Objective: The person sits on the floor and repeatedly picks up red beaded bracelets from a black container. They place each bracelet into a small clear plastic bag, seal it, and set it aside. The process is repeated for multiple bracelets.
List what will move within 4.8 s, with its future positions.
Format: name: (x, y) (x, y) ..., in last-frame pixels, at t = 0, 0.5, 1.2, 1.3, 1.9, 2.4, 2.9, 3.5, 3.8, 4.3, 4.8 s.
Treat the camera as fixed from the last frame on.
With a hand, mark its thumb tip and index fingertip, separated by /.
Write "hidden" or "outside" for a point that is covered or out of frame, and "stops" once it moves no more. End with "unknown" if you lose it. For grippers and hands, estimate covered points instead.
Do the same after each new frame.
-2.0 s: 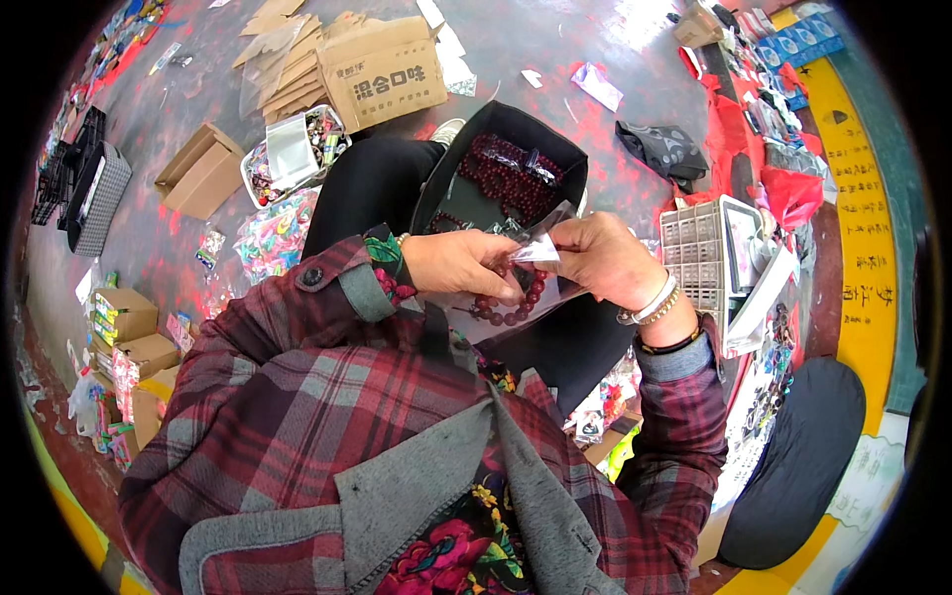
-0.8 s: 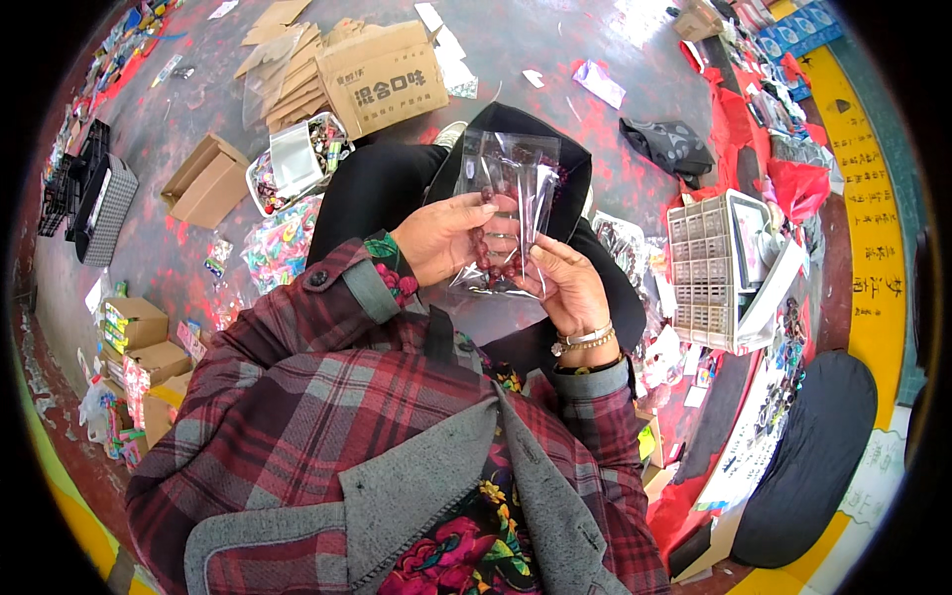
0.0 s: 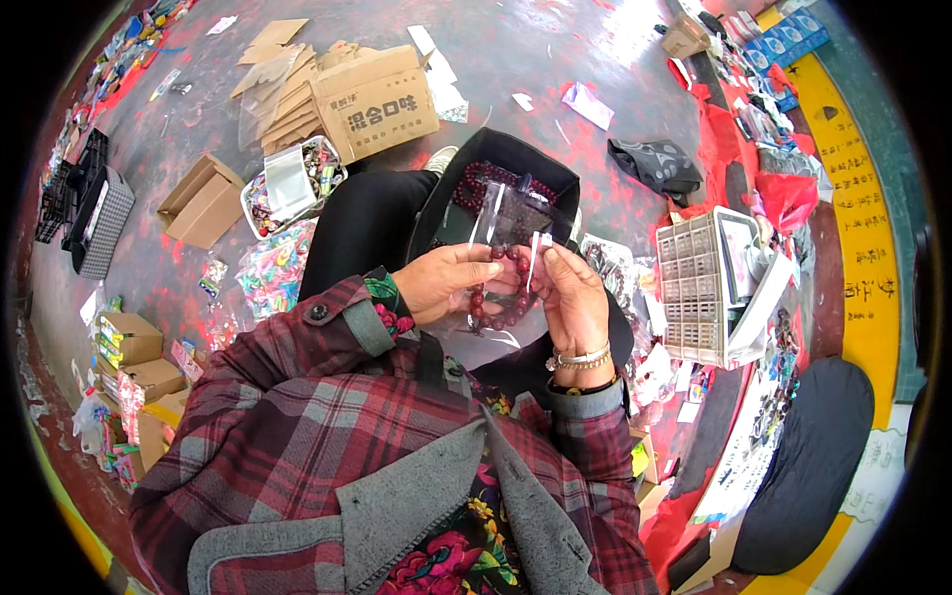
clear plastic bag with red bead bracelet: (507, 268) (511, 275) (511, 276) (515, 270) (520, 291) (529, 280) (532, 265) (531, 260) (513, 264) (519, 285) (501, 291)
left hand: (495, 265)/(513, 260) (494, 232)/(506, 233) (492, 240)/(509, 236) (492, 235)/(509, 232) (494, 238)/(518, 233) (481, 226)/(508, 230) (496, 229)/(513, 208) (497, 245)/(512, 226) (505, 268)/(514, 242) (503, 277)/(504, 269) (451, 222)/(462, 234)
right hand: (552, 252)/(540, 241) (563, 261)/(551, 248) (576, 264)/(567, 248) (583, 263)/(575, 246) (605, 275)/(597, 258) (610, 286)/(599, 284) (607, 283)/(594, 280) (549, 277)/(567, 235) (526, 281)/(538, 272) (540, 296)/(555, 290) (624, 296)/(617, 302)

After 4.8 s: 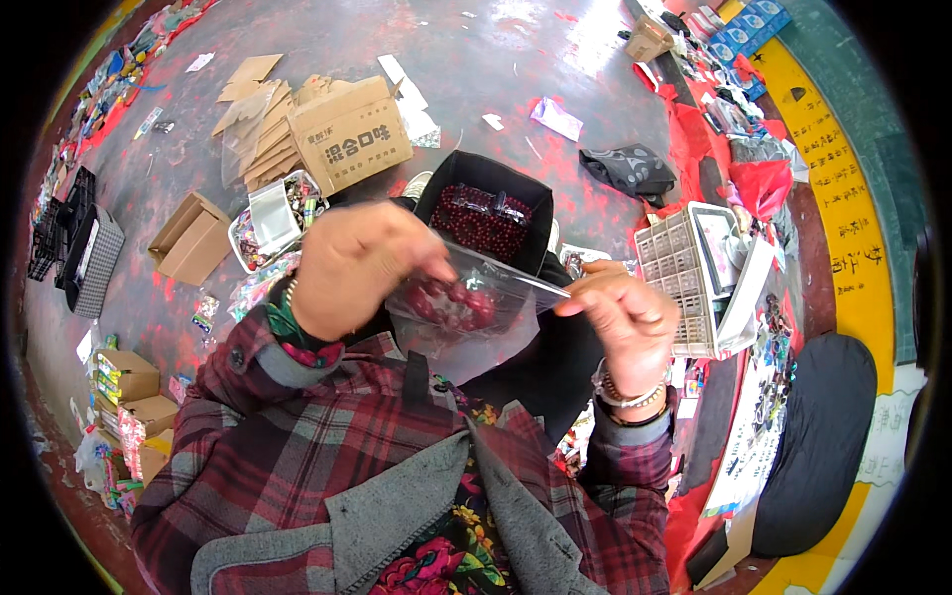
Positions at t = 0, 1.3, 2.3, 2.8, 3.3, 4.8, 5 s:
clear plastic bag with red bead bracelet: (469, 295) (507, 280) (471, 301) (479, 302) (498, 269) (519, 278) (488, 279)
left hand: (416, 235)/(428, 245) (434, 212)/(456, 189) (476, 264)/(489, 277) (465, 265)/(484, 271) (467, 294)/(482, 280) (463, 315)/(470, 313) (458, 317)/(466, 321)
right hand: (587, 289)/(581, 296) (578, 261)/(561, 254) (532, 271)/(516, 272) (551, 259)/(528, 265) (591, 248)/(552, 235) (530, 271)/(537, 274) (527, 275)/(528, 274)

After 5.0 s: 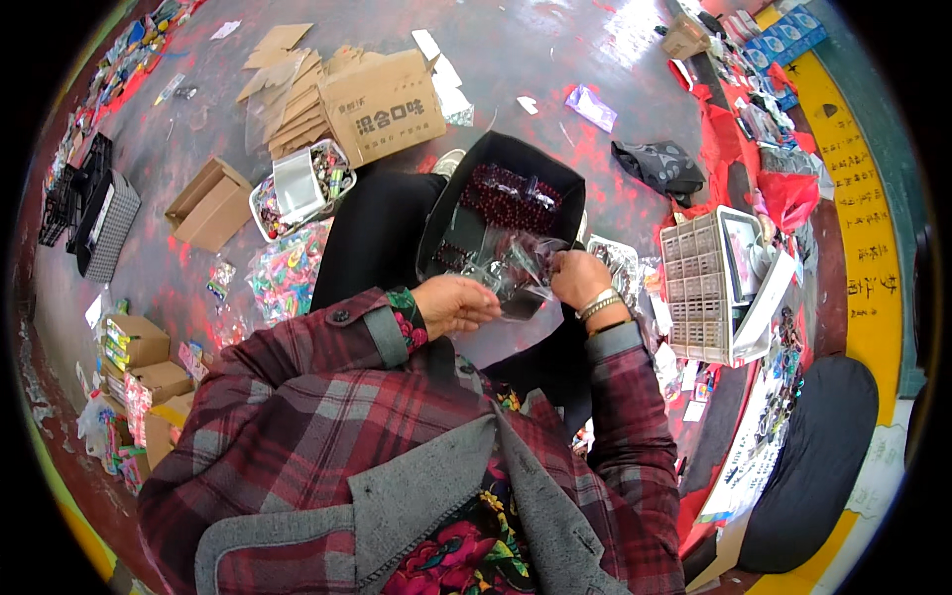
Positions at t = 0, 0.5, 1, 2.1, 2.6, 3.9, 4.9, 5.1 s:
clear plastic bag with red bead bracelet: (518, 265) (508, 243) (471, 246) (509, 254) (500, 263) (487, 267) (476, 253) (478, 251)
left hand: (486, 302)/(493, 305) (472, 244)/(493, 266) (462, 238)/(476, 224) (484, 295)/(489, 286) (484, 245)/(495, 252) (478, 237)/(491, 250) (468, 238)/(479, 230) (472, 243)/(479, 230)
right hand: (558, 264)/(557, 263) (540, 250)/(535, 256) (521, 289)/(514, 283) (537, 258)/(527, 254) (529, 260)/(513, 257) (517, 256)/(514, 256) (494, 274)/(489, 273) (495, 273)/(491, 272)

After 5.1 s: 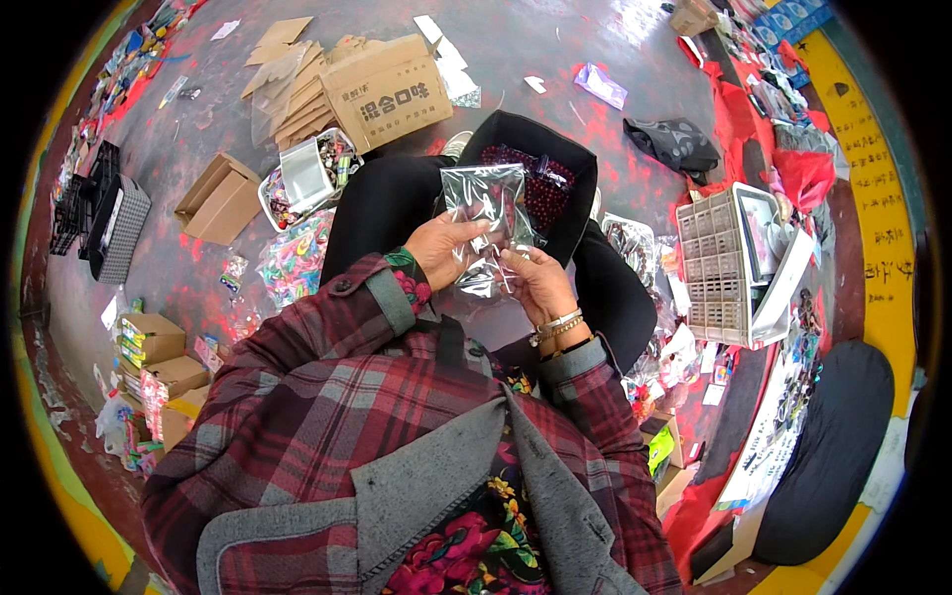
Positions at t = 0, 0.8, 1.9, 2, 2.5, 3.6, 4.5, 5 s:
clear plastic bag with red bead bracelet: (488, 229) (486, 217) (550, 228) (641, 235) (649, 306) (645, 286) hidden hidden
left hand: (481, 221)/(489, 208) (474, 211)/(482, 197) (462, 194)/(491, 196) (457, 194)/(486, 198) (460, 202)/(483, 209) (457, 209)/(475, 219) (265, 212)/(272, 210) (373, 208)/(371, 181)
right hand: (507, 252)/(503, 251) (493, 256)/(491, 258) (562, 256)/(558, 256) (651, 273)/(646, 271) (679, 305)/(675, 309) (614, 290)/(615, 291) (502, 329)/(509, 324) (497, 313)/(512, 314)

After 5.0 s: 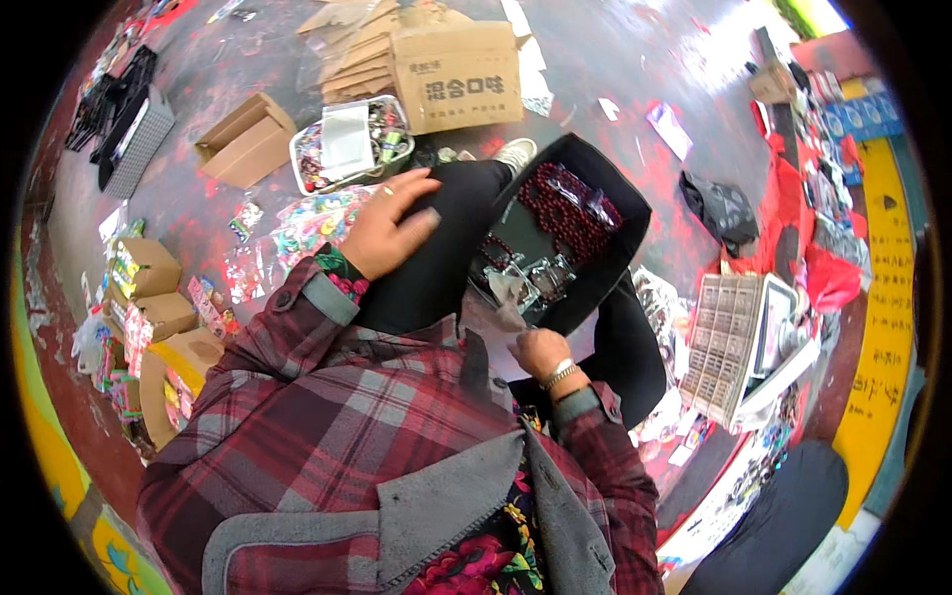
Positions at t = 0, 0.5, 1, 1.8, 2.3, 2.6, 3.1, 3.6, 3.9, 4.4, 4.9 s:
red bead bracelet: hidden hidden hidden hidden (549, 250) (510, 300) (531, 301) (595, 302) (561, 311) (487, 272) (517, 348)
small grey cloth: (507, 299) (507, 299) (507, 299) (507, 299) (507, 299) (502, 295) (529, 294) (590, 447) (570, 501) (624, 385) (583, 425)
left hand: (422, 218)/(427, 187) (442, 234)/(461, 197) (421, 217)/(438, 189) (426, 219)/(441, 192) (428, 214)/(446, 187) (434, 217)/(451, 192) (452, 224)/(466, 205) (527, 248)/(548, 276) (546, 289)/(564, 296) (502, 251)/(510, 262) (530, 345)/(525, 365)
right hand: (513, 345)/(526, 349) (543, 277)/(546, 269) (536, 255)/(545, 250) (546, 253)/(560, 249) (557, 239)/(561, 237) (513, 307)/(509, 299) (546, 283)/(538, 289) (596, 375)/(574, 364) (590, 392)/(565, 386) (649, 346)/(632, 310) (545, 363)/(550, 310)

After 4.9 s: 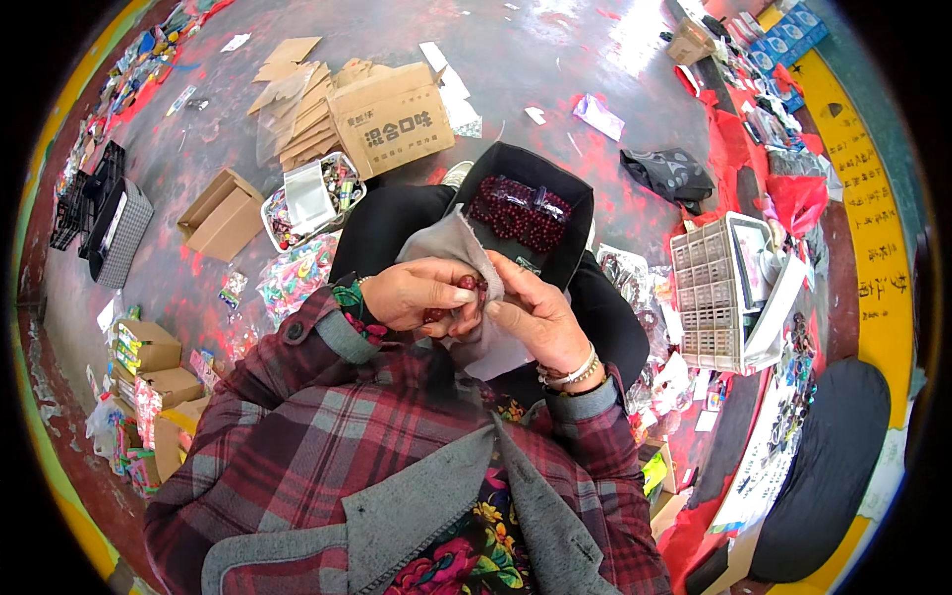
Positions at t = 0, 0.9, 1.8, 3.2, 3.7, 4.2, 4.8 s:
red bead bracelet: (455, 296) (469, 306) (475, 315) (478, 309) (475, 314) (481, 311) (485, 308)
small grey cloth: (464, 275) (496, 316) (504, 308) (514, 315) stops
left hand: (464, 289)/(469, 312) (469, 260)/(486, 283) (492, 284)/(499, 306) (479, 272)/(493, 292) (486, 278)/(492, 305) (486, 275)/(497, 303) (482, 272)/(497, 297)
right hand: (491, 310)/(483, 265) (511, 291)/(500, 266) (516, 283)/(501, 281) (522, 287)/(505, 270) (525, 283)/(505, 278) (509, 293)/(497, 286) (523, 286)/(507, 276)

